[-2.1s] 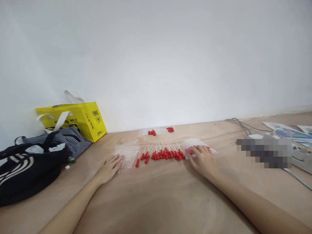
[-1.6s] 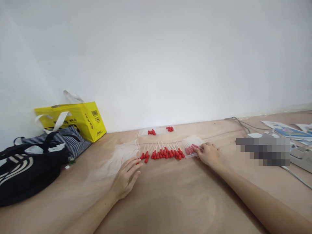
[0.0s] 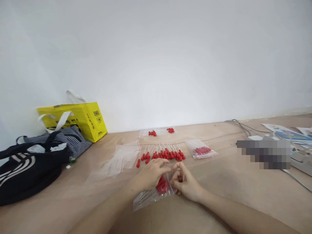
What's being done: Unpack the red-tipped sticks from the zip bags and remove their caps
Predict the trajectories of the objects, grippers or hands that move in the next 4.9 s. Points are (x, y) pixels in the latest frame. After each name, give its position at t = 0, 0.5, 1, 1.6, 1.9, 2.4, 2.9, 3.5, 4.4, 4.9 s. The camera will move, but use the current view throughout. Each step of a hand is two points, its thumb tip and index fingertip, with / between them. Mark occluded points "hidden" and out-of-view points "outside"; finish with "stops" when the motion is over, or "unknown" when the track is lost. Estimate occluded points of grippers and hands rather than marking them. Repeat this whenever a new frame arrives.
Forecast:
clear zip bag: (154, 192) (154, 193) (154, 192) (155, 192) (155, 192) (154, 196) (158, 193) (162, 188) (162, 185) (163, 185)
left hand: (161, 173)/(173, 172) (167, 173)/(169, 179) (166, 172)/(168, 178) (163, 171)/(168, 178) (163, 171)/(168, 178) (168, 176)/(166, 181) (163, 170)/(166, 175) (158, 209)/(159, 174) (160, 201)/(162, 174) (160, 200)/(162, 174)
right hand: (170, 182)/(174, 172) (170, 184)/(175, 173) (169, 178)/(172, 171) (174, 182)/(171, 178) (175, 181)/(168, 181) (173, 181)/(174, 186) (178, 177)/(176, 179) (175, 180)/(169, 181) (171, 193)/(172, 186) (170, 192)/(170, 183)

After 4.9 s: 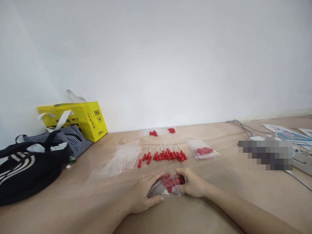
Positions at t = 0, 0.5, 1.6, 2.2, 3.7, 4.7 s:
clear zip bag: (165, 185) (166, 186) (166, 185) (166, 185) (166, 186) (156, 187)
bunch of red-tipped sticks: (173, 185) (181, 181) (184, 153) (182, 152) hidden hidden
bunch of red-tipped sticks: (161, 181) (162, 182) (161, 182) (162, 182) (190, 150) (149, 153)
left hand: (162, 201)/(164, 174) (162, 200)/(164, 174) (162, 200)/(164, 174) (162, 200)/(164, 174) (161, 190)/(164, 175) (153, 150)/(148, 141)
right hand: (172, 193)/(172, 184) (186, 191)/(182, 179) (186, 150)/(185, 146) (184, 163)/(182, 165) (193, 154)/(193, 153) (176, 188)/(166, 180)

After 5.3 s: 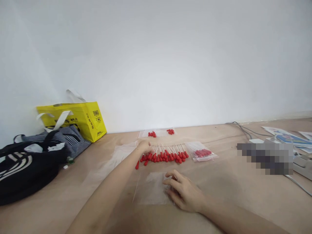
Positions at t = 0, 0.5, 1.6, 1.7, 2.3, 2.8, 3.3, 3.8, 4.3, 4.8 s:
clear zip bag: (153, 189) (152, 191) (108, 169) (106, 173) stops
clear zip bag: (201, 151) (201, 151) (200, 144) (196, 146) (161, 188) (155, 183) stops
left hand: (154, 146)/(152, 146) (159, 184)/(158, 173) (124, 163)/(123, 162) (131, 167)/(131, 164) (167, 195)/(171, 181) (174, 195)/(169, 188) (167, 184)/(166, 193) (168, 187)/(167, 196) (168, 189)/(169, 194) (170, 189)/(168, 192)
right hand: (171, 192)/(163, 185) (172, 189)/(164, 185) (209, 148)/(205, 144) (204, 152)/(199, 147) (175, 198)/(169, 189) (176, 181)/(178, 187) (176, 178)/(176, 183) (173, 182)/(169, 182) (174, 182)/(173, 183) (175, 181)/(176, 187)

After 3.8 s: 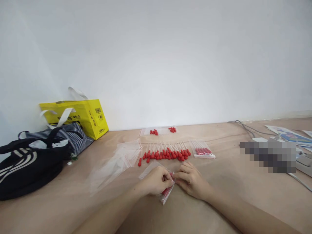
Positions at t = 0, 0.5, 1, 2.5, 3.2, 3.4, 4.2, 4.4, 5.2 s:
clear zip bag: (158, 180) (158, 181) (158, 180) (155, 176) (154, 176) (154, 176) (155, 173) (155, 174) (162, 178)
left hand: (171, 184)/(170, 192) (171, 186)/(171, 191) (173, 185)/(170, 189) (173, 181)/(172, 184) (173, 177)/(172, 184) (173, 177)/(172, 184) (171, 175)/(172, 184) (170, 175)/(171, 184) (154, 183)/(158, 176)
right hand: (176, 179)/(172, 179) (177, 179)/(176, 180) (178, 178)/(179, 184) (177, 174)/(180, 182) (174, 172)/(178, 181) (175, 172)/(178, 183) (174, 170)/(176, 183) (175, 171)/(177, 183) (176, 178)/(174, 179)

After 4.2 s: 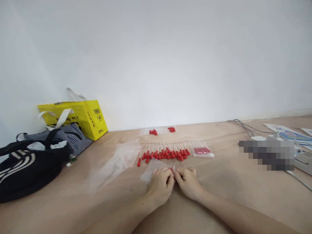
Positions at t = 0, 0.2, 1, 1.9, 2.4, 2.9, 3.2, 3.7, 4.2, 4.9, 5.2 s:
clear zip bag: (154, 174) (154, 174) (161, 178) (160, 176) (161, 179) stops
bunch of red-tipped sticks: hidden hidden hidden (162, 175) (164, 179) (173, 172) (174, 174) (200, 145) (189, 149) stops
bunch of red-tipped sticks: hidden hidden hidden hidden (161, 184) (163, 181) (163, 180) stops
left hand: (171, 175)/(171, 184) (169, 175)/(170, 183) (153, 183)/(157, 176) (154, 183)/(157, 178) (156, 185)/(158, 180) stops
right hand: (174, 170)/(176, 183) (174, 171)/(176, 183) (175, 178)/(174, 179) (171, 185)/(167, 168) (168, 189)/(167, 182) (178, 177)/(178, 174) (174, 179)/(174, 175) (202, 143)/(202, 145) (188, 149)/(186, 148) (177, 178)/(177, 182) (170, 184)/(169, 182)

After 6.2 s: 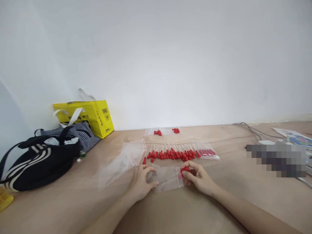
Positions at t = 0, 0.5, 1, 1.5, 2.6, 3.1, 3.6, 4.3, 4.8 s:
clear zip bag: (167, 178) (157, 171) (128, 158) (129, 158) (124, 162) (118, 164) stops
clear zip bag: (208, 151) (208, 151) (208, 151) (208, 151) (208, 146) (180, 174) (158, 184) (161, 184) (161, 183)
bunch of red-tipped sticks: (180, 174) (191, 164) (167, 151) (162, 152) (164, 152) hidden hidden hidden hidden
left hand: (156, 184)/(156, 174) (146, 168)/(147, 166) (118, 159)/(118, 154) (122, 159)/(119, 154) (134, 166)/(134, 156) (149, 172)/(151, 156) (172, 196)/(172, 174) (167, 178)/(173, 168) (169, 175)/(174, 180)
right hand: (182, 172)/(182, 171) (194, 160)/(194, 158) (168, 151)/(164, 149) (159, 157)/(158, 152) (212, 145)/(214, 150) (187, 167)/(188, 168) (179, 180)/(178, 171) (174, 182)/(176, 189) (174, 186)/(177, 190)

